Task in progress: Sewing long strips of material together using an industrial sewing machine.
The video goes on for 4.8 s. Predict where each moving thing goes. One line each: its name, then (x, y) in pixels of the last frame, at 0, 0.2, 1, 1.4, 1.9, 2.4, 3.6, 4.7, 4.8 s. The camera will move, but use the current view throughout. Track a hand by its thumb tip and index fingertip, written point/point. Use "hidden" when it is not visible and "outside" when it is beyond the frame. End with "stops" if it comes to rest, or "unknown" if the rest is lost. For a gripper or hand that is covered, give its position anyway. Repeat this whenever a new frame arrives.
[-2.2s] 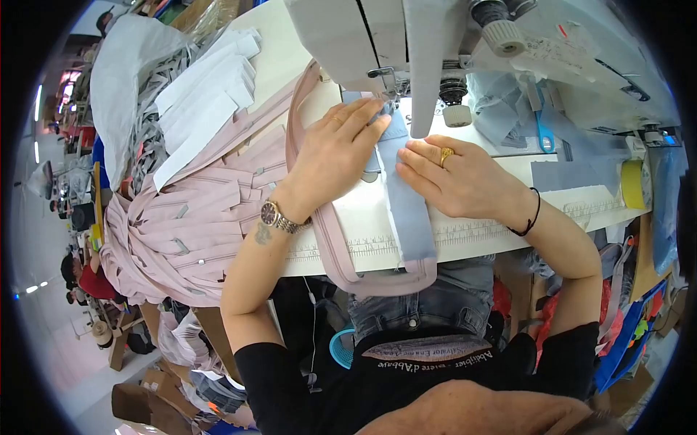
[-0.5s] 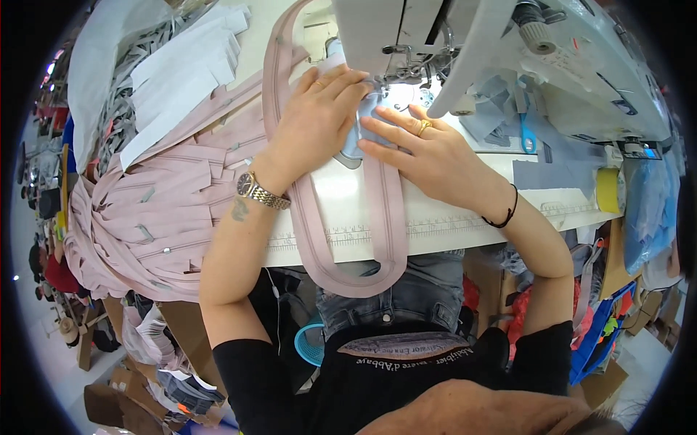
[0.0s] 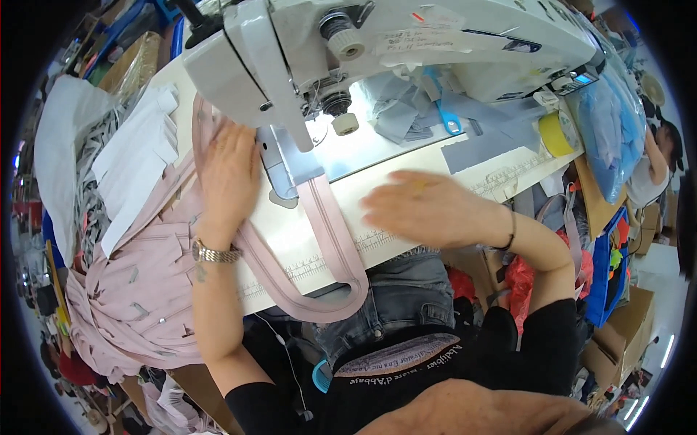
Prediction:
pink zipper loop with blue-gray fabric strip: (318, 201) (315, 200) (320, 199) (319, 207) (321, 207) (321, 205) (316, 196) (230, 210) (228, 227)
left hand: (255, 149)/(256, 127) (218, 142)/(214, 122) (286, 172)/(292, 153) (287, 170)/(296, 149) (286, 169)/(295, 143) (285, 166)/(295, 139) (296, 156)/(291, 134) (332, 259)/(329, 239) (322, 262)/(327, 238)
right hand: (398, 212)/(370, 208) (446, 126)/(442, 115) (347, 183)/(319, 158) (336, 185)/(321, 178) (338, 189)/(320, 178) (338, 186)/(318, 175) (330, 176)/(319, 167) (250, 210)/(234, 191) (268, 229)/(234, 215)

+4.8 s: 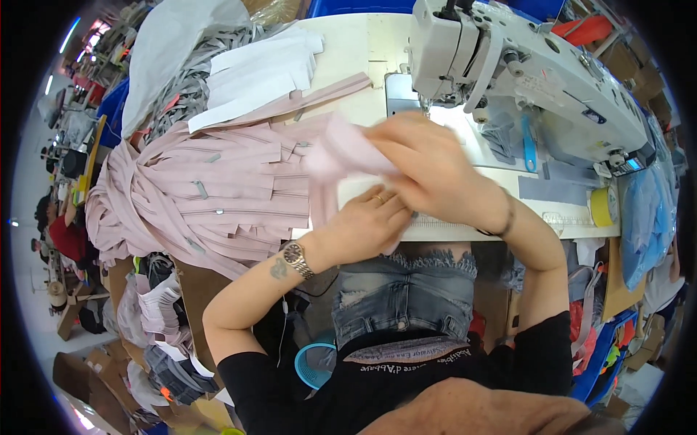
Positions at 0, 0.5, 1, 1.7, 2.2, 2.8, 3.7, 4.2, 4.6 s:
pink zipper loop with blue-gray fabric strip: (340, 158) (439, 218) (421, 201) (415, 193) (411, 185) (412, 186) (413, 183) (397, 169) (398, 172)
left hand: (393, 229)/(407, 210) (408, 174)/(433, 159) (407, 161)/(410, 130) (406, 175)/(418, 149) (408, 155)/(415, 126) (404, 147)/(412, 135) (402, 129)/(408, 109) (390, 135)/(382, 130) (390, 136)/(387, 120)
right hand: (387, 166)/(370, 141) (442, 320)/(440, 311) (437, 186)/(431, 177) (436, 175)/(429, 159) (434, 172)/(428, 141) (432, 189)/(428, 179) (439, 183)/(419, 154) (440, 175)/(428, 152) (433, 177)/(425, 155)

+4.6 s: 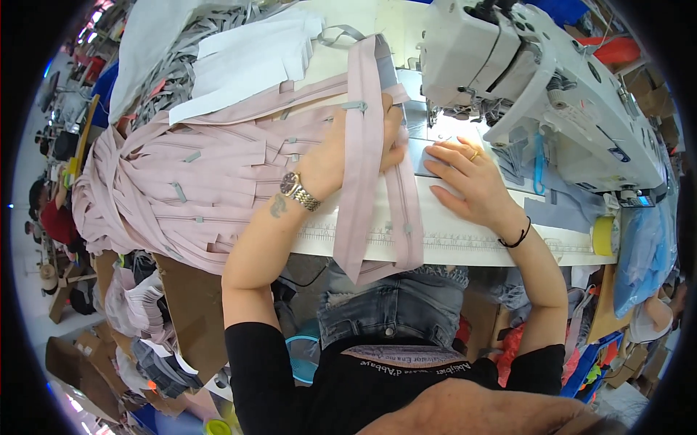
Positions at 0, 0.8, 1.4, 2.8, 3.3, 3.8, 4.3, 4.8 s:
long blue-gray fabric strip: (558, 215) (558, 215) (558, 215) (464, 230) (469, 237) (461, 223) (447, 222) (442, 193)
long blue-gray fabric strip: hidden hidden hidden hidden hidden hidden (498, 235) (510, 205)
left hand: (393, 138)/(392, 120) outside (417, 191)/(432, 182) (443, 232)/(440, 217) (439, 221)/(434, 217) (432, 211)/(419, 210) (407, 205)/(395, 204) (386, 182)/(380, 177)
right hand: (436, 187)/(431, 163) (427, 183)/(426, 169) (515, 220)/(520, 206) (472, 246)/(484, 225) (490, 240)/(502, 234) (485, 226)/(496, 220) (490, 226)/(495, 226) (546, 224)/(546, 221)

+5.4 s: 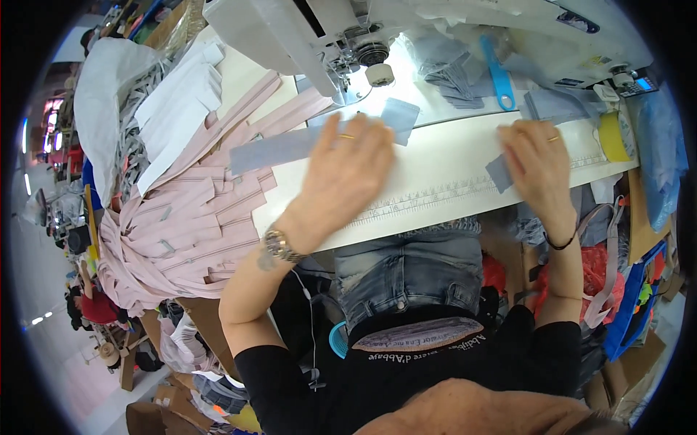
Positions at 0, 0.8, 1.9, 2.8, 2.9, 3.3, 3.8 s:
long blue-gray fabric strip: (501, 171) (509, 146) (533, 124) (562, 151) stops
small blue-gray fabric square: (400, 117) (422, 203) (507, 108) (489, 125) (489, 125) (496, 112) (496, 116)
left hand: (376, 156)/(380, 127) (406, 230)/(417, 222) (495, 159)/(500, 150) (481, 176)/(491, 159) (482, 175)/(491, 159) (492, 164)/(494, 150) (482, 196)/(487, 179)
right hand: (511, 143)/(504, 124) (544, 159)/(562, 141) (583, 134)/(580, 146) (505, 114)/(506, 107) (507, 114)/(508, 108) (515, 115)/(518, 110) (515, 144)/(514, 131)

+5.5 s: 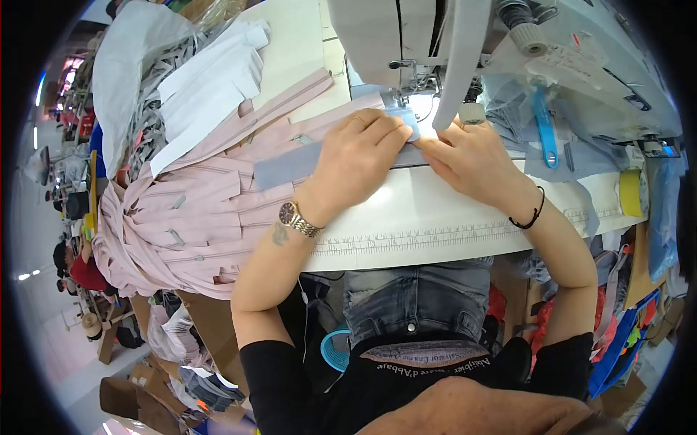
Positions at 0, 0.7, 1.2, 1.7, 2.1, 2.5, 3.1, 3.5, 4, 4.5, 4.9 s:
long blue-gray fabric strip: (310, 161) (305, 161) (309, 159) (303, 165) (299, 165) (308, 157) (309, 158) (347, 141) (351, 144) (337, 149) (351, 132)
small blue-gray fabric square: (403, 122) (400, 137) (412, 132) (409, 129) (404, 129) (409, 126) (408, 138) (394, 126) (401, 126) (396, 126) hidden
long pink zipper strip: hidden hidden hidden hidden hidden (339, 110) (339, 110) (346, 82) (347, 72) (302, 163) (383, 126)
left hand: (392, 147)/(402, 133) (386, 145)/(390, 131) (393, 154)/(399, 138) (385, 142)/(399, 130) (383, 146)/(395, 129) (388, 147)/(401, 125) (386, 138)/(393, 116) (316, 125)/(316, 117) (311, 117)/(304, 111) (417, 220)/(410, 216) (379, 123)/(369, 120)
right hand: (431, 154)/(419, 140) (429, 157)/(418, 140) (428, 156)/(420, 143) (430, 155)/(425, 140) (430, 155)/(422, 141) (432, 155)/(426, 142) (439, 148)/(422, 129) (435, 144)/(421, 127) (441, 145)/(425, 127) (436, 146)/(422, 127) (430, 152)/(419, 136)

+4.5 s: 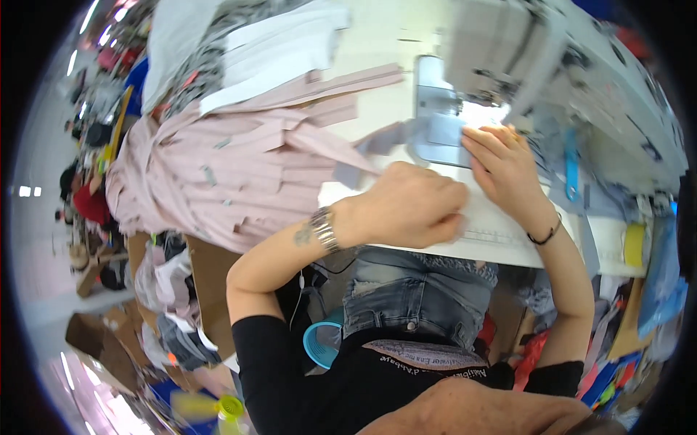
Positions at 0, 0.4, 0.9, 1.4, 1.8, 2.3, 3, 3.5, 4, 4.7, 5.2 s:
long blue-gray fabric strip: (392, 135) (407, 125) (427, 111) (359, 106) (336, 118) (339, 118) (349, 122) (351, 127) (354, 125) (393, 93) (389, 94)
long pink zipper strip: (338, 149) (420, 136) (419, 138) (423, 141) (421, 140) (421, 141) (429, 139) (437, 141) (449, 125) (410, 121) (401, 124)
left hand: (449, 215)/(445, 209) (433, 123)/(423, 119) (431, 132)/(422, 123) (414, 143)/(431, 128) (411, 139)/(426, 127) (414, 141)/(432, 130) (425, 150)/(444, 136) (428, 151)/(435, 143) (432, 142)/(436, 136) (305, 66)/(299, 65) (302, 73)/(299, 73)

